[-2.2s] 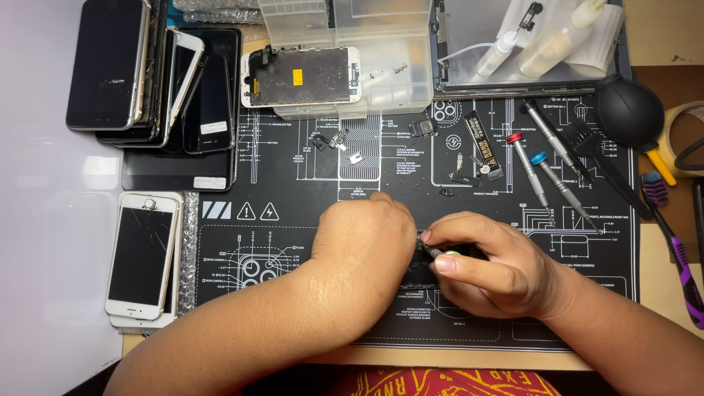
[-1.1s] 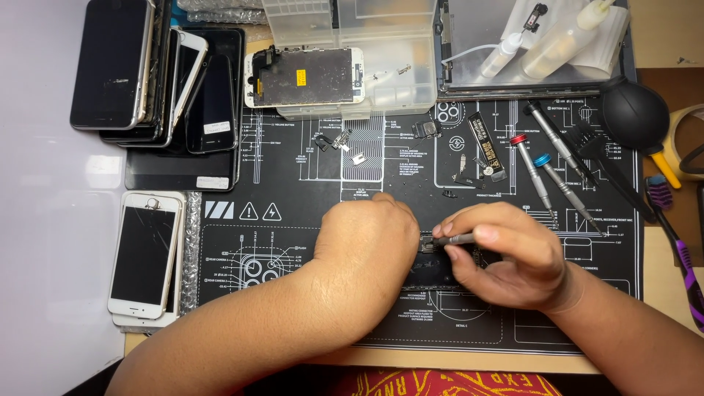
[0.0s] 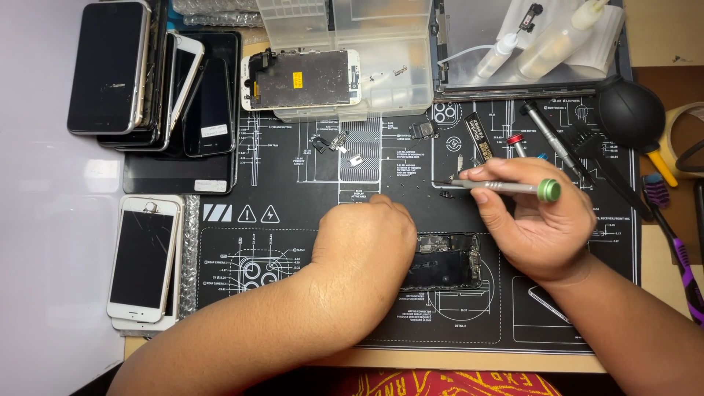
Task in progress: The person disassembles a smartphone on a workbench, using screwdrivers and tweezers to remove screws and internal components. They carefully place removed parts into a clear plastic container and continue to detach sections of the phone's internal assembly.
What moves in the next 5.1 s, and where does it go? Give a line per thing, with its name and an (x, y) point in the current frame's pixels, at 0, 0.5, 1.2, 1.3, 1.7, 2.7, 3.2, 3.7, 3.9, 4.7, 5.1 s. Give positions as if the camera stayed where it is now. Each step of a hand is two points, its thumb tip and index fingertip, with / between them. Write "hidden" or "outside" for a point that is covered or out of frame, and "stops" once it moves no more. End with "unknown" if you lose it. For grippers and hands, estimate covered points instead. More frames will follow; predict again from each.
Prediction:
green-capped screwdriver: (502, 187) (569, 144) (521, 180) (522, 180) (519, 177) (517, 177) (518, 178) (519, 178) (518, 178) (520, 183) (520, 183)
left hand: (364, 247)/(384, 239) (361, 252)/(381, 243) (352, 182)/(362, 185) (355, 184)/(367, 187) (360, 190)/(372, 191) (349, 191)/(366, 194) (353, 188)/(368, 189) (347, 197)/(362, 199) (346, 201)/(363, 205) (339, 290)/(357, 250) (348, 287)/(359, 248)
right hand: (478, 185)/(492, 166) (569, 153)/(572, 124) (526, 193)/(525, 175) (526, 193)/(524, 174) (524, 193)/(523, 174) (524, 193)/(523, 174) (525, 193)/(522, 176) (524, 193)/(522, 176) (524, 193)/(521, 173) (551, 171)/(564, 182) (539, 179)/(553, 176)

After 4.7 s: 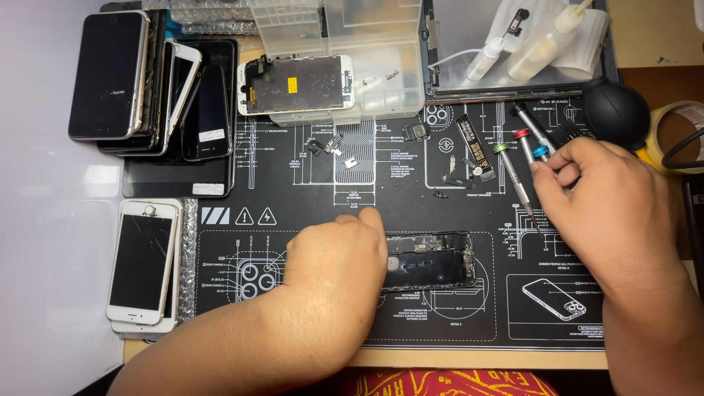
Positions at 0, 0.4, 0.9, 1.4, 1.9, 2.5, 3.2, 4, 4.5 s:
black tweezers: (553, 133) (553, 133) (553, 133) (553, 133) (553, 133) (553, 133) (557, 134) (487, 247) (479, 250)
left hand: (339, 288)/(356, 248) (347, 285)/(358, 247) (365, 275)/(372, 239) (368, 271)/(373, 242) (369, 281)/(378, 247) (370, 281)/(377, 245) (372, 277)/(380, 246) (411, 249)/(385, 238) (413, 250)/(385, 242)
right hand: (544, 167)/(557, 178) (533, 176)/(546, 173) (536, 170)/(549, 168) (530, 167)/(541, 177) (626, 136)/(599, 159) (579, 172)/(581, 153) (586, 177)/(583, 159) (445, 256)/(437, 247) (445, 254)/(438, 250)

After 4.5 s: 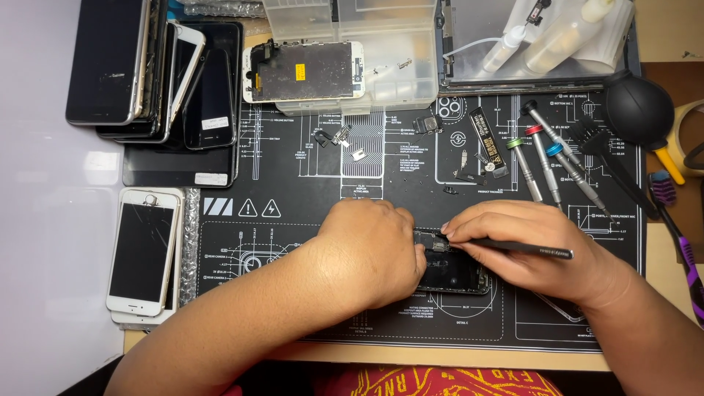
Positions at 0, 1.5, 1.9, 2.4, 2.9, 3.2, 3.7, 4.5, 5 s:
black tweezers: (509, 245) (508, 263) (506, 261) (505, 229) (507, 245) (503, 277) (503, 229) (508, 254) (510, 254)

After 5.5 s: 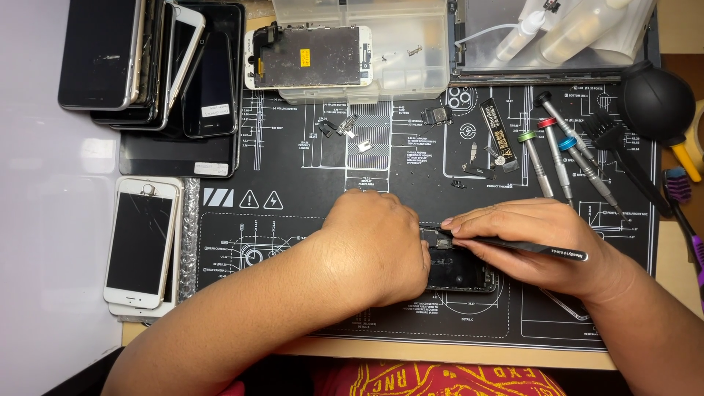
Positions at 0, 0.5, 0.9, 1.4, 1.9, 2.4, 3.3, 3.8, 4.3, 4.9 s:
black tweezers: (517, 245) (518, 247) (512, 243) (512, 232) (512, 224) (511, 210) (504, 203) (511, 232) (519, 225) (510, 268)
right hand: (463, 251)/(454, 238) (466, 250)/(455, 241) (463, 247)/(456, 237) (463, 241)/(458, 235) (458, 236)/(456, 236) (460, 233)/(455, 232) (457, 232)/(452, 231) (459, 244)/(454, 239) (464, 235)/(459, 231) (462, 254)/(456, 247)

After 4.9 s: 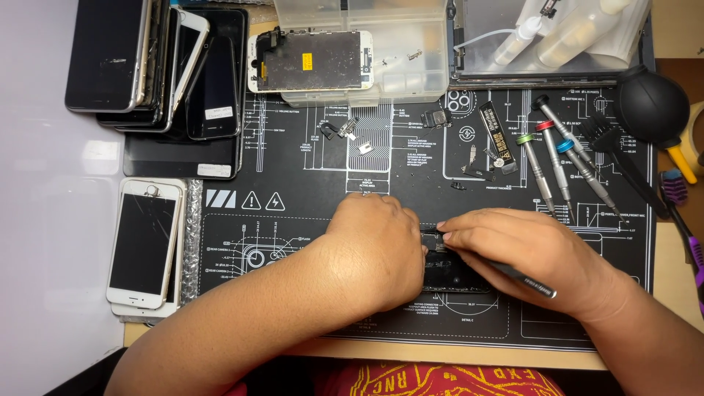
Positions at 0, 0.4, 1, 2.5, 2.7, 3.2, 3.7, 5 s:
opened black smartphone chassis: (435, 262) (435, 263) (434, 266) (438, 271) (437, 270) (438, 271) (432, 270) (465, 244)
black tweezers: (504, 267) (506, 264) (514, 264) (530, 264) (528, 262) (531, 262) (620, 213) (576, 189)
left hand: (426, 247)/(401, 227) (422, 247)/(401, 225) (412, 247)/(411, 213) (361, 139)/(368, 141) (366, 144)/(374, 148) (349, 147)/(362, 150) (370, 285)/(391, 231) (403, 238)/(479, 180)
right hand: (457, 253)/(451, 247) (457, 254)/(450, 246) (459, 258)/(450, 247) (462, 255)/(459, 249) (463, 254)/(457, 247) (464, 253)/(460, 246) (542, 208)/(545, 191) (497, 231)/(481, 220)

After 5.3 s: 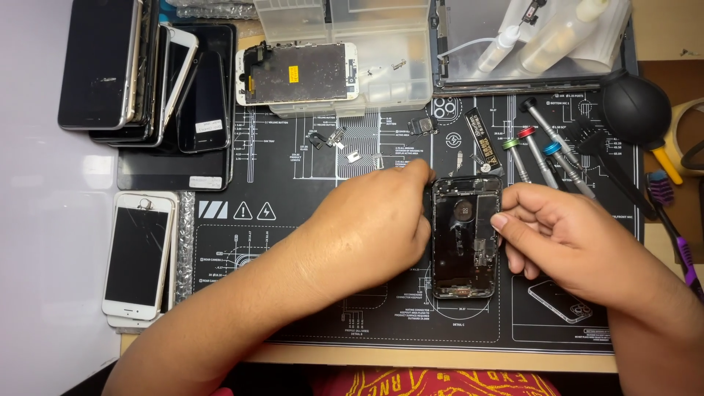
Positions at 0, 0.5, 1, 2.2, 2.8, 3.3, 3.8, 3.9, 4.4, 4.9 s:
green-capped screwdriver: (523, 173) (523, 173) (523, 173) (548, 181) (516, 195) (516, 204) (519, 211) (520, 208) (514, 197) (495, 201)
opened black smartphone chassis: (466, 236) (444, 263) stops
left hand: (412, 213)/(416, 195) (397, 238)/(392, 250) (393, 242)/(396, 241) (391, 241)/(396, 234) (394, 239)/(398, 232) (394, 242)/(395, 229) (394, 244)/(394, 226) stops
right hand: (497, 222)/(501, 239) (465, 249)/(471, 263) (463, 253)/(482, 262) (544, 182)/(535, 180) (499, 207)/(560, 165) (495, 211)/(553, 180) (480, 216)/(537, 194) (481, 217)/(536, 191) (486, 219)/(539, 192) (478, 221)/(518, 197)

